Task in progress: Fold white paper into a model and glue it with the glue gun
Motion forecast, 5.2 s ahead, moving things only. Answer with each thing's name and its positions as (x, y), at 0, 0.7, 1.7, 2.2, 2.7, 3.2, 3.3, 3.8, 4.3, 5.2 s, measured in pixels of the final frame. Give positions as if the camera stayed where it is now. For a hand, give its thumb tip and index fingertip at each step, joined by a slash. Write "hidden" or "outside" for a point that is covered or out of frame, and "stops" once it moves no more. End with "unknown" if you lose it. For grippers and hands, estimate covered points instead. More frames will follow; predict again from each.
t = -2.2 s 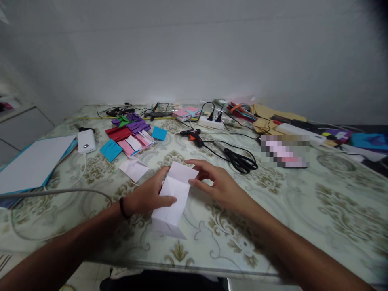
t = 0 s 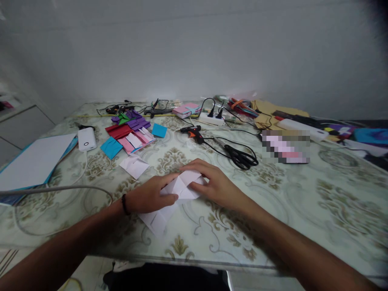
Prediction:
white folded paper model: (172, 196) (171, 205) (177, 208) (178, 207) (176, 203) (172, 194) (172, 194) (173, 198) (173, 196) (175, 181)
left hand: (177, 197)/(185, 179) (177, 194)/(184, 186) (178, 206)/(180, 188) (179, 205)/(184, 184) (177, 201)/(180, 182) (177, 194)/(175, 177) (177, 196)/(176, 177) (175, 201)/(178, 177) (175, 195)/(176, 180) (174, 185)/(174, 170)
right hand: (189, 182)/(179, 171) (188, 190)/(182, 194) (183, 201)/(181, 195) (181, 194)/(185, 189) (184, 188)/(182, 174) (191, 179)/(181, 182) (189, 183)/(179, 183) (188, 193)/(183, 186) (187, 191)/(182, 188) (187, 184)/(188, 183)

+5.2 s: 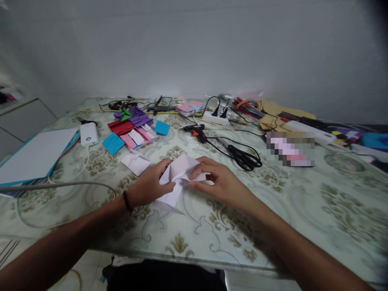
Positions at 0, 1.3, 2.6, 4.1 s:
white folded paper model: (177, 179) (172, 165) (169, 163) (169, 167)
left hand: (176, 183)/(177, 168) (171, 170)/(168, 157) (173, 172)/(170, 153) (169, 163)/(172, 164)
right hand: (190, 182)/(191, 182) (175, 159)/(174, 165) (179, 155)/(182, 153) (177, 153)/(183, 163)

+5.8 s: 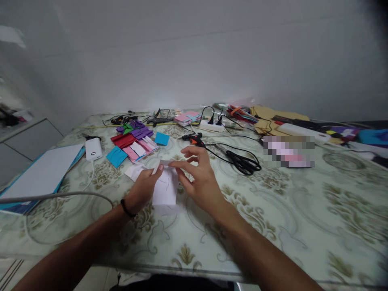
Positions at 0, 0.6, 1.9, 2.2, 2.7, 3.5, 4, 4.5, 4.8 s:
white folded paper model: (165, 185) (165, 182) (171, 183) (173, 184) (175, 178) (172, 182) (173, 183) (179, 188) (178, 191)
right hand: (181, 168)/(170, 165) (182, 172)/(177, 173) (178, 166)/(172, 162) (180, 169)/(174, 160) (188, 171)/(179, 159) (179, 168)/(180, 164) (182, 167)/(183, 172) (190, 171)/(191, 177) (186, 175)/(191, 186)

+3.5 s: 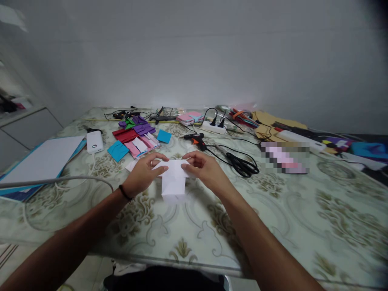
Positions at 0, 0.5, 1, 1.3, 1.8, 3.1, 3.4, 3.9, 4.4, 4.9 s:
white folded paper model: (173, 178) (174, 179) (180, 185) (179, 187) (179, 189) (177, 198) (176, 202) (178, 207) stops
left hand: (170, 168)/(168, 161) (167, 162)/(166, 168) (170, 165)/(171, 170) (174, 173)/(172, 169) (177, 185)/(172, 179) (178, 187)/(172, 190) (179, 191)/(173, 194) (180, 191)/(171, 198) (180, 182)/(164, 189) (178, 184)/(166, 191)
right hand: (181, 165)/(182, 161) (185, 165)/(185, 169) (192, 168)/(192, 175) (188, 172)/(191, 183) (182, 181)/(188, 188) (182, 178)/(182, 186) (180, 182)/(180, 189) (180, 185)/(181, 192) (182, 182)/(189, 193) (184, 182)/(185, 187)

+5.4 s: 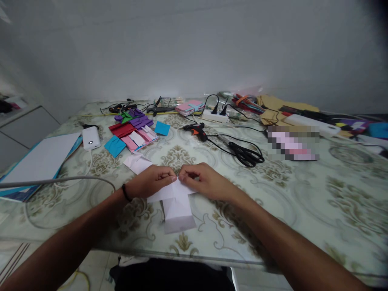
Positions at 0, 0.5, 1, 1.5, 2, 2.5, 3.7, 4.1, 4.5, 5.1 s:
white folded paper model: (176, 200) (180, 193) (178, 187) (177, 189) (178, 190) (180, 193) (185, 194) (187, 189) (181, 194) (177, 193)
left hand: (176, 178)/(173, 184) (176, 178)/(172, 180) (174, 174)/(170, 175) (175, 184)/(174, 176) (175, 179)/(169, 181) (176, 178)/(167, 186) (175, 178)/(169, 186) (175, 177)/(167, 183) (180, 185)/(171, 186) (178, 186)/(173, 187)
right hand: (183, 178)/(184, 183) (180, 177)/(184, 184) (182, 176)/(188, 180) (179, 185)/(180, 186) (180, 183)/(185, 187) (180, 186)/(183, 188) (180, 176)/(186, 186) (187, 171)/(192, 180) (180, 176)/(184, 185) (179, 178)/(183, 182)

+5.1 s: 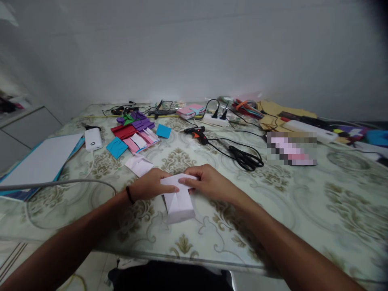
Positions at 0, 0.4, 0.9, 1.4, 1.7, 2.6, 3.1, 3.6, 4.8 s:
white folded paper model: (178, 195) (174, 170) (172, 162) (173, 172) (173, 174) (173, 179) (177, 179) (175, 178) (178, 179)
left hand: (178, 188)/(174, 189) (170, 164)/(166, 167) (167, 159)/(164, 153) (171, 168)/(167, 167) (171, 170)/(165, 169) (171, 170)/(171, 169) (175, 176)/(173, 167) (176, 174)/(173, 166) (175, 169)/(170, 170)
right hand: (180, 180)/(184, 184) (180, 184)/(185, 162) (190, 175)/(179, 159) (192, 172)/(184, 168) (189, 171)/(183, 169) (185, 173)/(185, 174) (186, 168)/(189, 170) (184, 169)/(185, 168) (178, 173)/(178, 174)

